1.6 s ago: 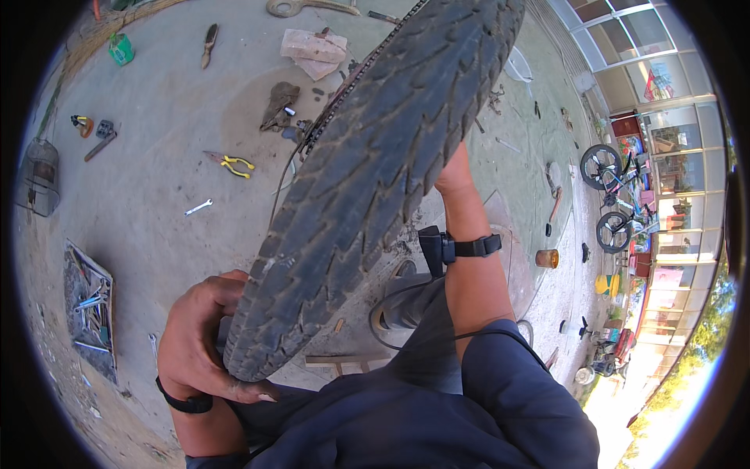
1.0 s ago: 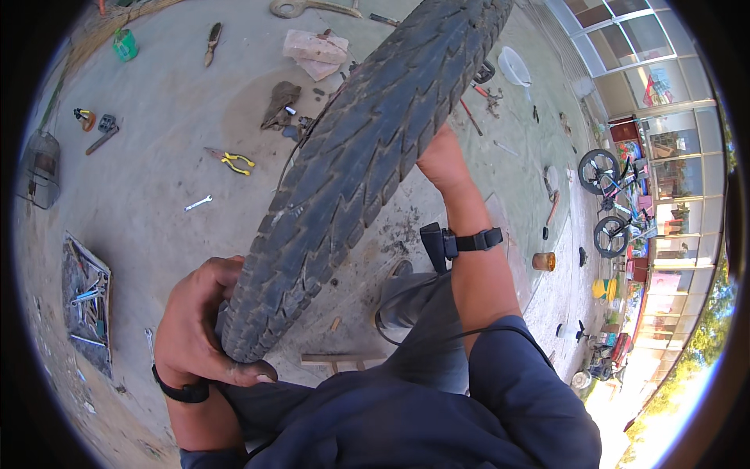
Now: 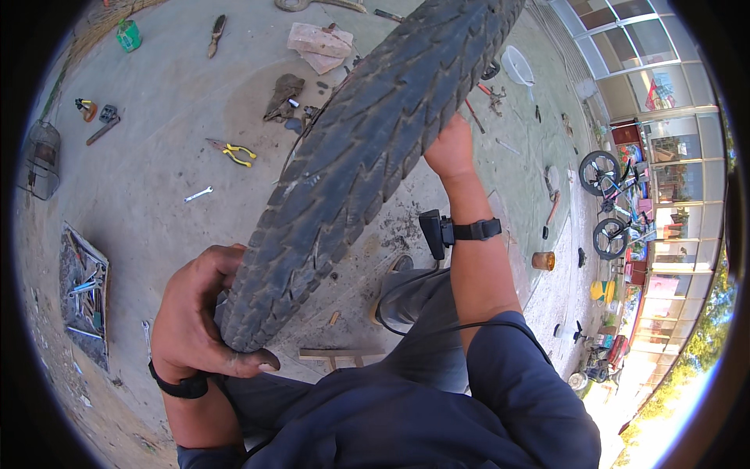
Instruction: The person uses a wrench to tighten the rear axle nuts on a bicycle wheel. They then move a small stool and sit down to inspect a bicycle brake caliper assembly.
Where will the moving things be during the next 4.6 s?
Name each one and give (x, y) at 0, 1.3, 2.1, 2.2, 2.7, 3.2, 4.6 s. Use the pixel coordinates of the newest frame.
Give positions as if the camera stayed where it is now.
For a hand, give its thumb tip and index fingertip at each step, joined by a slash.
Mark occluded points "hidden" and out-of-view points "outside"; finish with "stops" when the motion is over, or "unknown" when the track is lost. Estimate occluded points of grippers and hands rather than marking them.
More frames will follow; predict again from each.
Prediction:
silver open-end wrench: hidden (488, 154) (504, 192) (503, 192) (461, 144) (422, 87) (413, 92)
rusty spoked bicycle wheel with black tire: (361, 152) (341, 154) (326, 152) stops
left hand: (271, 370)/(251, 273) (289, 284)/(220, 203) (300, 337)/(286, 325) (315, 340)/(302, 328) (318, 347)/(309, 335) (335, 342)/(326, 330) (338, 344)/(330, 331)
right hand: (400, 119)/(423, 97) (488, 171)/(477, 160) (510, 209)/(484, 196) (508, 210)/(484, 197) (437, 154)/(446, 143) (389, 110)/(423, 86) (395, 100)/(410, 92)

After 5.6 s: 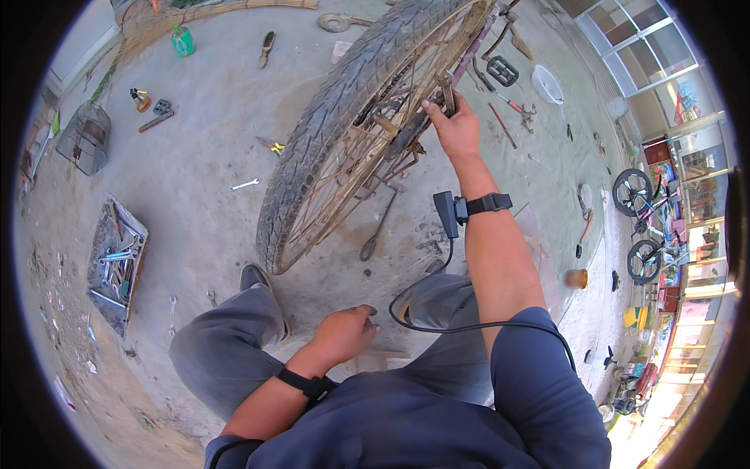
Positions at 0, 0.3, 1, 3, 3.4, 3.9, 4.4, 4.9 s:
silver open-end wrench: (448, 96) (453, 93) (455, 105) (440, 89) (439, 91) (441, 89) (473, 128) (496, 161)
left hand: (376, 330)/(372, 316) (376, 330)/(373, 315) (371, 326)/(366, 311) (370, 330)/(365, 318) (371, 330)/(365, 317) (375, 326)/(370, 312) (315, 203)/(277, 159) (290, 191)/(255, 172)
right hand: (422, 103)/(446, 92) (429, 97)/(448, 97) (432, 114)/(456, 98) (421, 95)/(435, 92) (420, 98)/(438, 92) (421, 98)/(437, 91) (457, 136)/(469, 125) (483, 168)/(487, 163)

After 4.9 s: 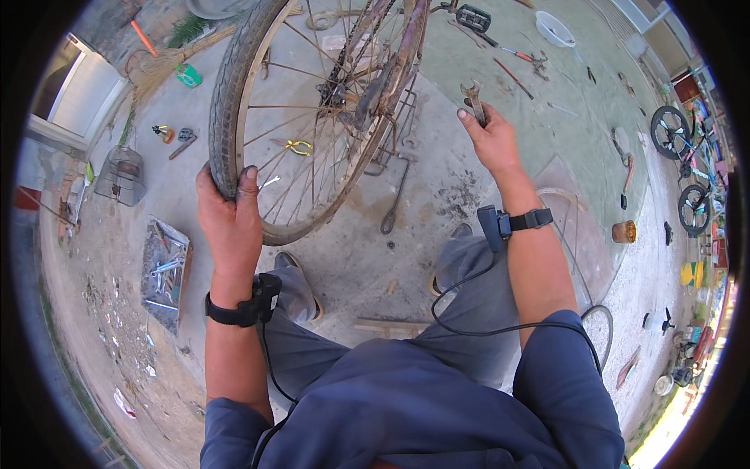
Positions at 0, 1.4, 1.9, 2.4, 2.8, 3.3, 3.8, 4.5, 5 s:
silver open-end wrench: (476, 106) (448, 87) (424, 49) (419, 39) (415, 39) (412, 40) (414, 40) (416, 39) (420, 38)
rusty spoked bicycle wheel with black tire: (314, 106) (309, 106) (315, 78) (327, 78) (329, 78) (329, 77) (326, 80) (320, 84) (318, 85)
left hand: (251, 171)/(227, 163) (246, 176)/(225, 171) (240, 183)/(214, 165) (275, 29)/(228, 11) (258, 36)/(221, 39) (251, 45)/(215, 43) (251, 49)/(215, 49) (244, 62)/(208, 60) (249, 65)/(215, 62)
right hand: (460, 115)/(470, 110) (430, 94)/(435, 96) (406, 51)/(408, 61) (399, 42)/(400, 50) (396, 44)/(397, 52) (393, 44)/(394, 51) (395, 45)/(395, 52) (396, 45)/(397, 51) (400, 41)/(401, 51)

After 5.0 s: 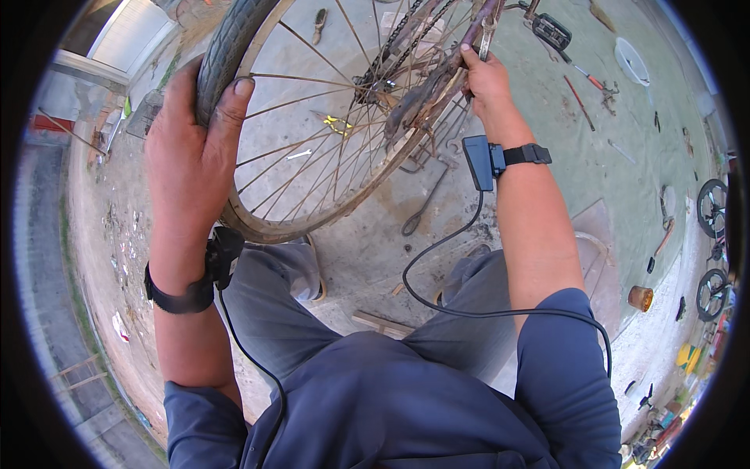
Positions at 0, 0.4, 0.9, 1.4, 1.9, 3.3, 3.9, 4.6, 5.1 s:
silver open-end wrench: (486, 43) (512, 74) (577, 144) (547, 190) (537, 175) (534, 173) (535, 173) (530, 166) (517, 158)
rusty spoked bicycle wheel with black tire: (342, 96) (333, 105) (325, 121) stops
left hand: (247, 80)/(216, 65) (252, 84)/(230, 82) (361, 298)/(357, 286) (387, 307)/(384, 293) stops
right hand: (462, 42)/(462, 53) (491, 68)/(491, 79) (553, 137)/(543, 130) (533, 184)/(525, 172) (522, 170)/(509, 162) (518, 166)/(505, 161) (519, 165)/(505, 160) (512, 166)/(509, 159) (511, 167)/(504, 159)

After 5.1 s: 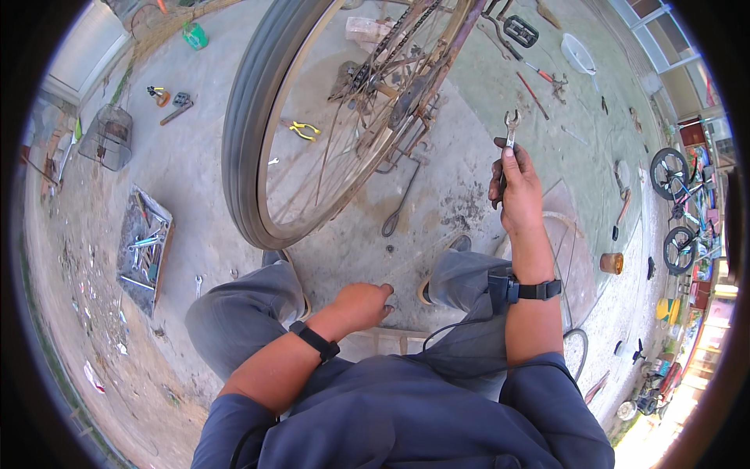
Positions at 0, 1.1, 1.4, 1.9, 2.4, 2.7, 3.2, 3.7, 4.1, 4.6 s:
silver open-end wrench: (510, 141) (498, 147) (495, 145) (464, 157) (432, 131) (431, 130) (427, 128) stops
rusty spoked bicycle wheel with black tire: (337, 103) (337, 103) (337, 103) (337, 103) (337, 103) (337, 103) (337, 103) (337, 103) (337, 103) (331, 86)
left hand: (389, 310)/(386, 295) (388, 308)/(385, 292) (389, 307)/(387, 290) (389, 306)/(388, 289) (384, 308)/(383, 292) (385, 308)/(384, 293) (388, 305)/(386, 289) (349, 279)/(340, 263) (205, 220)/(141, 161) (241, 175)/(224, 106)
right hand: (507, 148)/(496, 144) (497, 152)/(488, 148) (494, 152)/(483, 149) (467, 154)/(457, 157) (438, 134)/(439, 138) (431, 133)/(431, 135) (426, 129)/(424, 138) (426, 131)/(429, 143) stops

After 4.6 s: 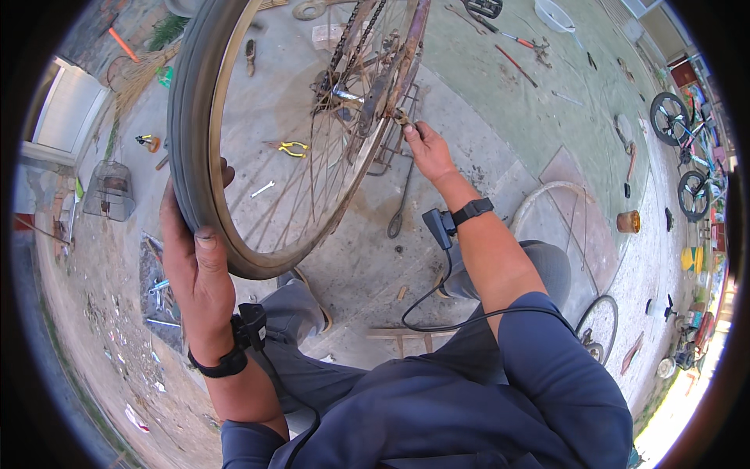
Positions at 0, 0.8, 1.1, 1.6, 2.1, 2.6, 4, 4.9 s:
silver open-end wrench: (405, 123) (405, 122) (406, 123) (406, 124) (405, 126) (404, 127) (528, 114) (550, 133)
rusty spoked bicycle wheel with black tire: (291, 111) (291, 111) (289, 115) (286, 115) (283, 117) (281, 118) (319, 119) (328, 106)
left hand: (206, 231)/(187, 163) (219, 232)/(204, 181) (227, 248)/(216, 195) (226, 251)/(226, 203) (228, 250)/(227, 202) (229, 251)/(225, 201) (230, 223)/(218, 195) (229, 238)/(222, 227)
right hand: (405, 127)/(412, 139) (405, 127)/(411, 138) (406, 126)/(411, 138) (405, 127)/(413, 139) (401, 131)/(402, 144) (400, 131)/(396, 148) (531, 104)/(512, 106) (564, 123)/(541, 111)

